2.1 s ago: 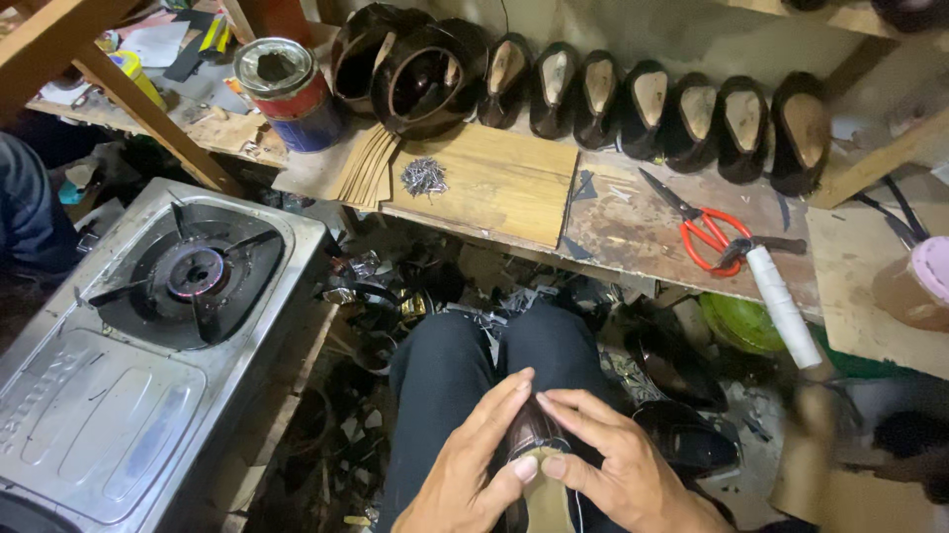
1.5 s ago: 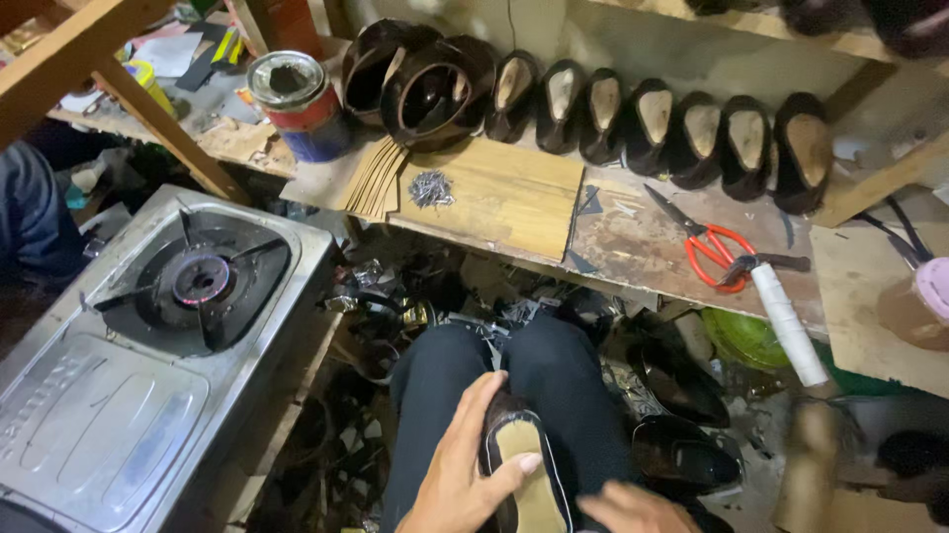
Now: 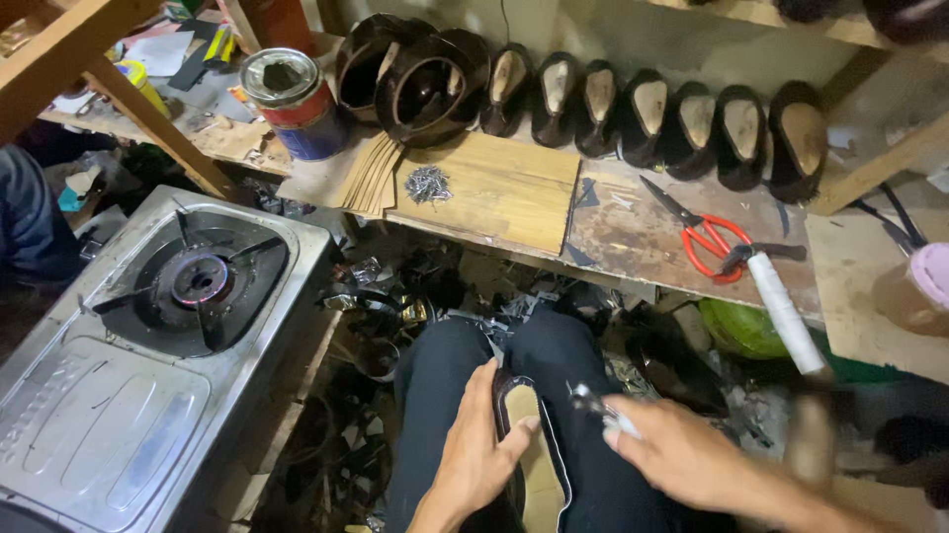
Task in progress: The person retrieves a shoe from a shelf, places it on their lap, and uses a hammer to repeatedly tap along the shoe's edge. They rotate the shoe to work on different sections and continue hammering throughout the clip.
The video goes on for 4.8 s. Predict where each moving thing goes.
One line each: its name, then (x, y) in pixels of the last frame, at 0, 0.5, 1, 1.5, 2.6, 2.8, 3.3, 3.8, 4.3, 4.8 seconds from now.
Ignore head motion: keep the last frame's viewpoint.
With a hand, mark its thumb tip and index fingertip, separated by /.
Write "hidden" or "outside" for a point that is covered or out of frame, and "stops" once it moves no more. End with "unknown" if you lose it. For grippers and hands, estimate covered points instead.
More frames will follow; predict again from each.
dark brown shoe on a wooden last: (531, 452) (522, 436) (518, 440) (525, 457) (551, 493) (547, 494) (545, 488) (528, 471) (544, 481) (541, 485)
pincers with white-wrapped handles: (608, 415) (473, 177) (586, 198) (615, 223) stops
left hand: (530, 419)/(488, 359) (520, 417)/(479, 358) (516, 418)/(478, 360) (517, 422)/(486, 369) (562, 503)/(535, 404) (561, 507)/(537, 402) (548, 492)/(541, 402) (514, 427)/(502, 365) (564, 502)/(518, 376) (547, 467)/(512, 379)
right hand: (610, 437)/(600, 411) (496, 196)/(470, 167) (573, 209)/(588, 174) (554, 481)/(551, 438) (554, 498)/(547, 420) (549, 506)/(542, 421) (545, 486)/(541, 428) (566, 455)/(547, 444) (571, 473)/(576, 487) (580, 430)/(601, 432)

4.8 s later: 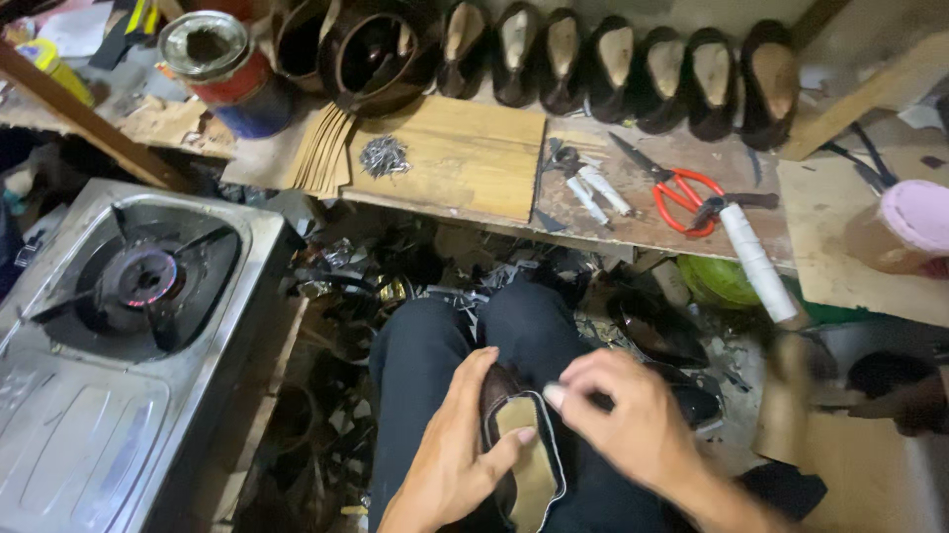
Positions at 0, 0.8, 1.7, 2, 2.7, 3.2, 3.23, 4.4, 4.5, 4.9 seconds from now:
dark brown shoe on a wooden last: (522, 452) (515, 424) (524, 437) (536, 441) (547, 434) (533, 420) (533, 420) (513, 438) (513, 433) (503, 442)
pincers with white-wrapped handles: (586, 182) (608, 164) (680, 405) (594, 464) (616, 433) (566, 427) (566, 427) (575, 444) (565, 446) (537, 470)
left hand: (527, 434)/(487, 349) (519, 413)/(474, 339) (524, 422)/(479, 342) (545, 440)/(502, 350) (558, 439)/(519, 346) (543, 418)/(508, 336) (541, 416)/(507, 337) (523, 439)/(489, 363) (522, 436)/(486, 360) (492, 437)/(478, 371)
right hand: (559, 394)/(580, 394) (616, 176)/(606, 127) (639, 433)/(617, 335) (604, 483)/(588, 493) (603, 447)/(607, 462) (553, 422)/(548, 411) (553, 423)/(548, 416) (562, 451)/(557, 466) (548, 451)/(536, 443) (520, 476)/(521, 438)

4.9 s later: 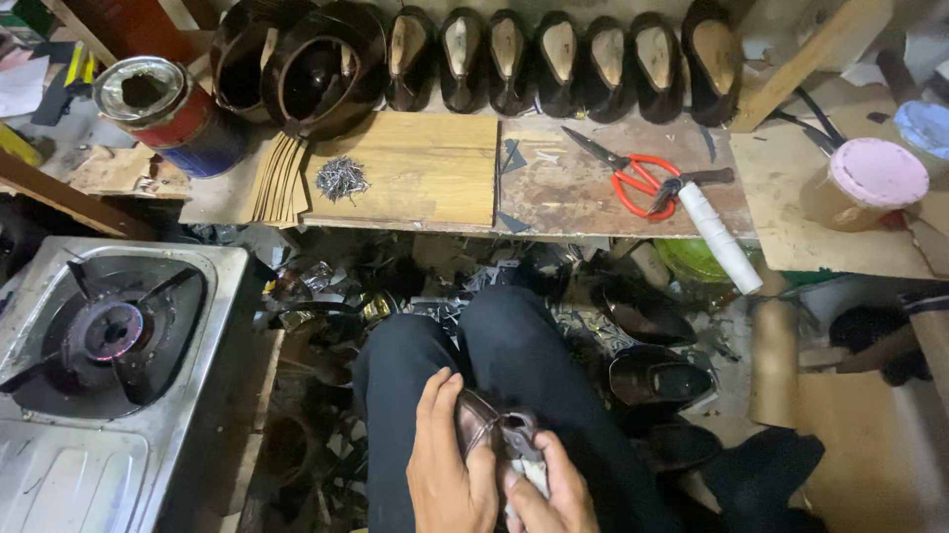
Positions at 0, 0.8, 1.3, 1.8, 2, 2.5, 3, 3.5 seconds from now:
dark brown shoe on a wooden last: (483, 444) (466, 472) (510, 442) (518, 437) (507, 450) (531, 484) (501, 451) (514, 453)
pincers with white-wrapped handles: (525, 466) (537, 514) (557, 479) (553, 460) (556, 478) (608, 532) (563, 494) (601, 462)
left hand: (473, 441)/(451, 377) (481, 468)/(437, 393) (522, 457)/(474, 368) (527, 443)/(485, 355) (527, 498)/(483, 379) (496, 498)/(497, 450) (463, 374)/(470, 410) (489, 374)/(488, 411)
right hand: (510, 475)/(509, 437) (548, 513)/(513, 501) (573, 504)/(545, 456) (560, 483)/(541, 421) (573, 493)/(562, 454) (601, 529)/(588, 496) (570, 505)/(538, 488) (599, 481)/(578, 461)

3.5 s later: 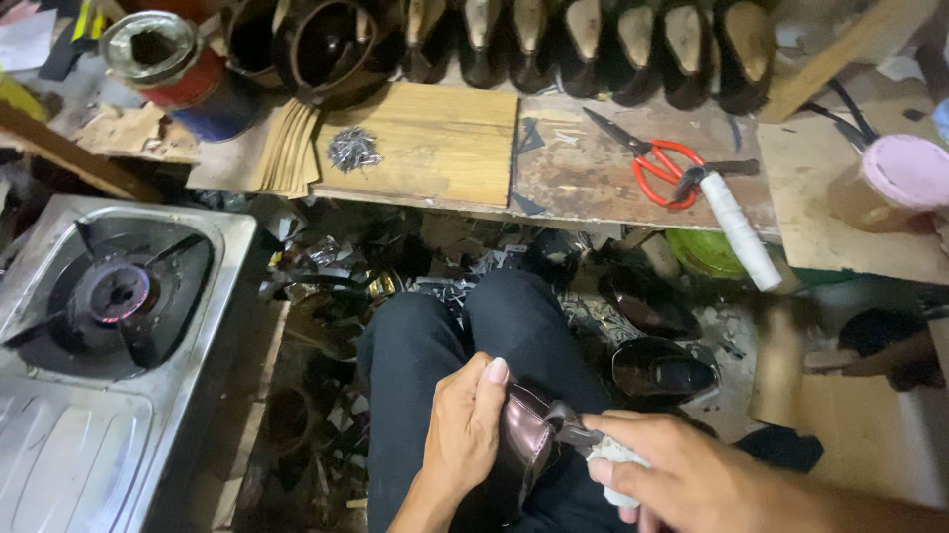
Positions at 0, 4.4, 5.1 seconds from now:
dark brown shoe on a wooden last: (519, 440) (439, 350) (450, 345)
pincers with white-wrapped handles: (605, 455) hidden (504, 383)
left hand: (497, 360)/(494, 397) (405, 390)/(401, 333) (442, 375)/(447, 325)

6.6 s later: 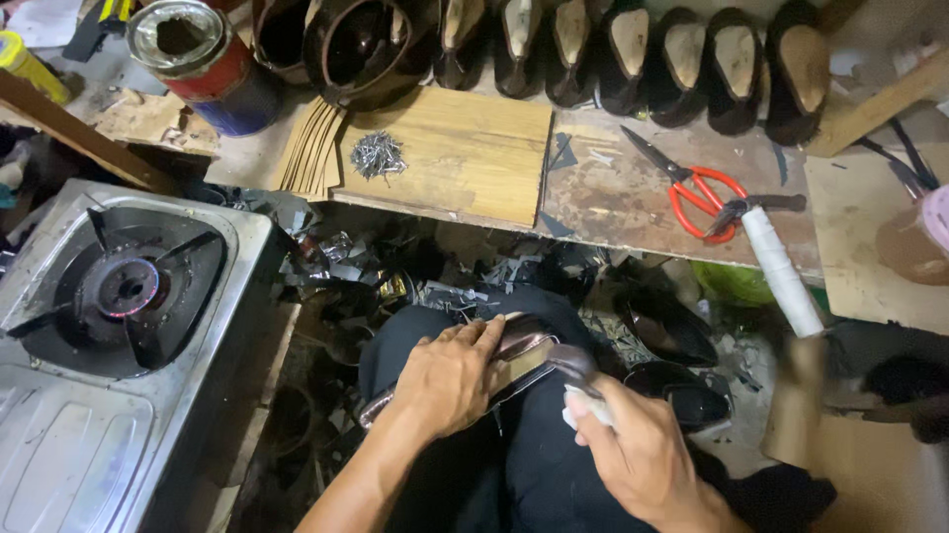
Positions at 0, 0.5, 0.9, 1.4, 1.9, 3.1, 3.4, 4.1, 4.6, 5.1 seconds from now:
pincers with white-wrapped handles: (584, 398) (544, 388) (489, 449) (499, 429) (506, 423) (521, 421) (503, 420) (521, 414) (503, 404) (508, 399)
left hand: (499, 363)/(494, 315) (485, 369)/(481, 322) (431, 418)/(426, 377) (446, 424)/(443, 381) (470, 397)/(474, 358) (436, 419)/(423, 359) stops
right hand: (566, 394)/(564, 371) (539, 401)/(554, 407) (502, 465)/(477, 448) (511, 458)/(497, 414) (511, 433)/(516, 423) (515, 429)/(522, 417) (500, 431)/(512, 421) (495, 416)/(504, 404) (501, 417)/(510, 407) (512, 415)/(526, 404)

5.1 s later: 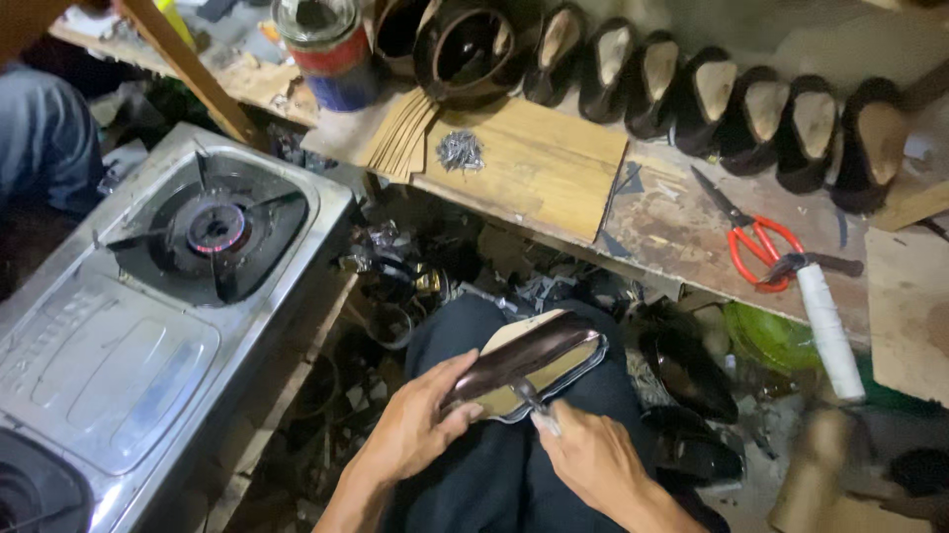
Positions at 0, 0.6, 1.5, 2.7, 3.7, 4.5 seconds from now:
dark brown shoe on a wooden last: (520, 366) (535, 365) (525, 360) (541, 361) (534, 365) (529, 365)
pincers with white-wrapped handles: (543, 415) (595, 421) (533, 434) (572, 421) (577, 428) (634, 432)
left hand: (475, 415)/(472, 355) (564, 368)/(565, 319) (481, 414)/(495, 363) (518, 399)/(530, 352) (534, 391)/(544, 341) (546, 381)/(557, 329)
right hand: (544, 431)/(559, 422) (588, 421)/(592, 434) (538, 449)/(529, 425) (574, 440)/(555, 416) (576, 434)/(561, 426) (617, 435)/(616, 408)

